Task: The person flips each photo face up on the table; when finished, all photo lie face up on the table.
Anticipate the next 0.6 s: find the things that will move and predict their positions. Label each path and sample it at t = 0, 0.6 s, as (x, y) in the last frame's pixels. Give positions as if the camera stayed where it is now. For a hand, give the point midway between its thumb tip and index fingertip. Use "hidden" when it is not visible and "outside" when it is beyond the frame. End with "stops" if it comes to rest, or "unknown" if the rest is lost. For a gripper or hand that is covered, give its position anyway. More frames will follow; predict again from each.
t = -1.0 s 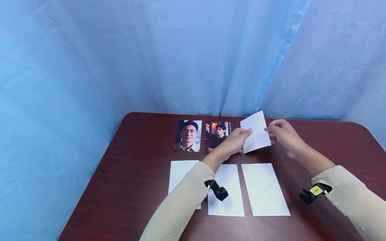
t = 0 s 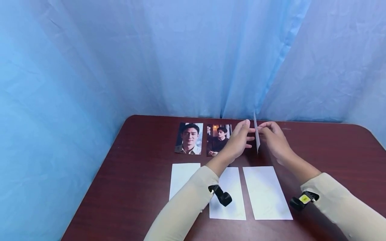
motorcycle photo: (256, 133) (254, 142)

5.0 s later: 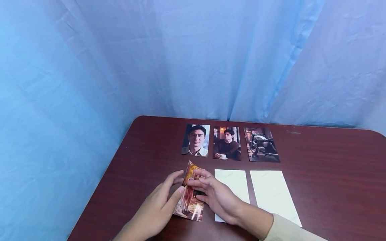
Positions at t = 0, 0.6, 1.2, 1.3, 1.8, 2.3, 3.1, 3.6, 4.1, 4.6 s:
autumn forest stream photo: (235, 189) (235, 189) (235, 189) (235, 189) (236, 196) (231, 192) (239, 191) (228, 191) (220, 192) (222, 192)
left hand: (188, 177) (187, 196) (207, 180) (210, 177) (216, 179) (218, 180) (235, 183) (225, 182) (212, 179) (217, 180)
right hand: (199, 174) (196, 174) (245, 170) (250, 173) (256, 173) (256, 167) (255, 168) (245, 176) (243, 182) (247, 177)

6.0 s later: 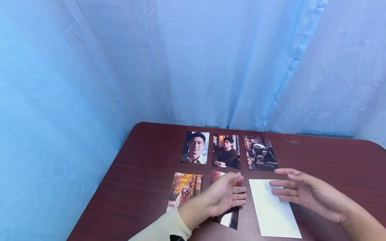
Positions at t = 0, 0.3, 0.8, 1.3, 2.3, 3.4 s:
white-backed photo: (274, 208) (274, 208) (275, 203) (276, 202) (277, 201) (269, 199)
left hand: (245, 175) (250, 175) (255, 170) (257, 170) (269, 168) (259, 163)
right hand: (286, 172) (302, 170) (301, 166) (298, 168) (292, 163) (280, 162)

